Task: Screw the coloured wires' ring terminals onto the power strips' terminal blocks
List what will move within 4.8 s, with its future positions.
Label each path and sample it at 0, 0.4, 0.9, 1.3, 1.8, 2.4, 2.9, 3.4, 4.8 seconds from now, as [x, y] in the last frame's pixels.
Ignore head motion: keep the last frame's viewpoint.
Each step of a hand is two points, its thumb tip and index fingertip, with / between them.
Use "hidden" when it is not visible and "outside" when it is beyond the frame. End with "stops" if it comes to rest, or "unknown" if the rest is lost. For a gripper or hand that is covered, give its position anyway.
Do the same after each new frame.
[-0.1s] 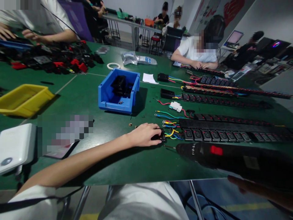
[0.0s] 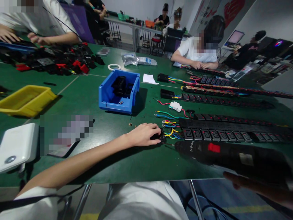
black cordless drill: [233, 158] [209, 134] [209, 135] [207, 132] [221, 137] [212, 137] [207, 132] [206, 131] [176, 181]
left hand: [160, 142]/[159, 136] [161, 142]/[160, 134] [160, 142]/[159, 135] [160, 141]/[159, 135] [160, 142]/[159, 135] [160, 142]/[159, 135] [160, 141]/[159, 135] [160, 142]/[159, 135] [167, 201]/[184, 181]
right hand: [229, 175]/[233, 176] [207, 152]/[210, 154] [204, 151]/[210, 156] [201, 148]/[218, 157] [214, 154]/[220, 162] [206, 152]/[208, 158] [203, 148]/[214, 158] [201, 146]/[210, 156] [172, 175]/[166, 168]

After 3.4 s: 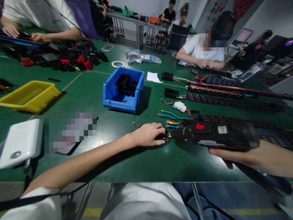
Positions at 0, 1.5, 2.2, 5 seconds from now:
black cordless drill: [215, 134] [182, 187] [137, 162] [138, 167]
black power strip with yellow and blue wires: [272, 141] [272, 141] [272, 141] [241, 128]
black terminal block: [162, 136] [168, 127] stops
left hand: [165, 143]/[163, 135] [174, 206]/[192, 187] [142, 188]/[147, 191] [183, 131]/[193, 121]
right hand: [213, 151]/[221, 161] [177, 178]/[171, 170] [153, 176]/[149, 161] unknown

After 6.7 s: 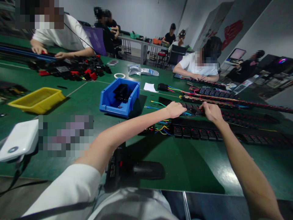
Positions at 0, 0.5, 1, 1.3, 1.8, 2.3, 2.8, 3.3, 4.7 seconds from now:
black power strip with white module: [224, 117] [225, 115] [235, 115] [248, 142] [230, 162] [227, 161] [226, 161] [224, 160] [220, 154]
left hand: [180, 111]/[183, 111] [184, 106]/[185, 108] [182, 115]/[182, 116] [171, 147]/[174, 144] [168, 158]/[169, 156] [167, 166]/[171, 152] [166, 165]/[171, 152] [166, 165]/[171, 151] [167, 160]/[173, 154]

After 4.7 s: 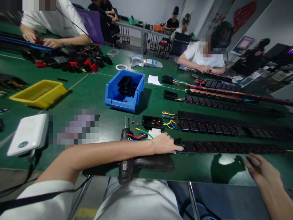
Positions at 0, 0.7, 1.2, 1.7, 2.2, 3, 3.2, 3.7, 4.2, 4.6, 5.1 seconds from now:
black power strip with white module: [231, 148] [234, 147] [235, 146] [228, 147] [236, 144] [232, 147] [234, 148] [241, 149] [244, 149] [240, 147] [236, 145]
black terminal block: hidden hidden hidden hidden [130, 84] [142, 126] [149, 137] [158, 145] stops
left hand: [176, 153]/[181, 148] [151, 144]/[155, 135] [152, 141]/[151, 139] [131, 104]/[132, 101] [130, 88]/[128, 79] [132, 134]/[138, 131] [139, 146]/[144, 143] [152, 153]/[156, 151] [158, 158]/[161, 152] [152, 173]/[157, 162] [156, 157]/[160, 144]

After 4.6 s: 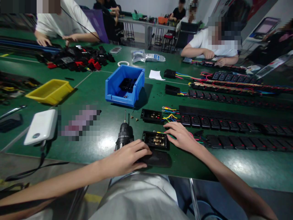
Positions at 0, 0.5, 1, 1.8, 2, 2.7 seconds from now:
black power strip with white module: [245, 143] [240, 140] [239, 139] [237, 138] [240, 142] [245, 148]
left hand: [146, 166]/[152, 156] [150, 151]/[156, 138] [147, 147]/[155, 128] [157, 149]/[160, 135] stops
right hand: [168, 136]/[166, 134] [168, 135]/[168, 135] [172, 132]/[170, 129] [166, 143]/[164, 141] [172, 128]/[170, 126] [164, 128]/[162, 127]

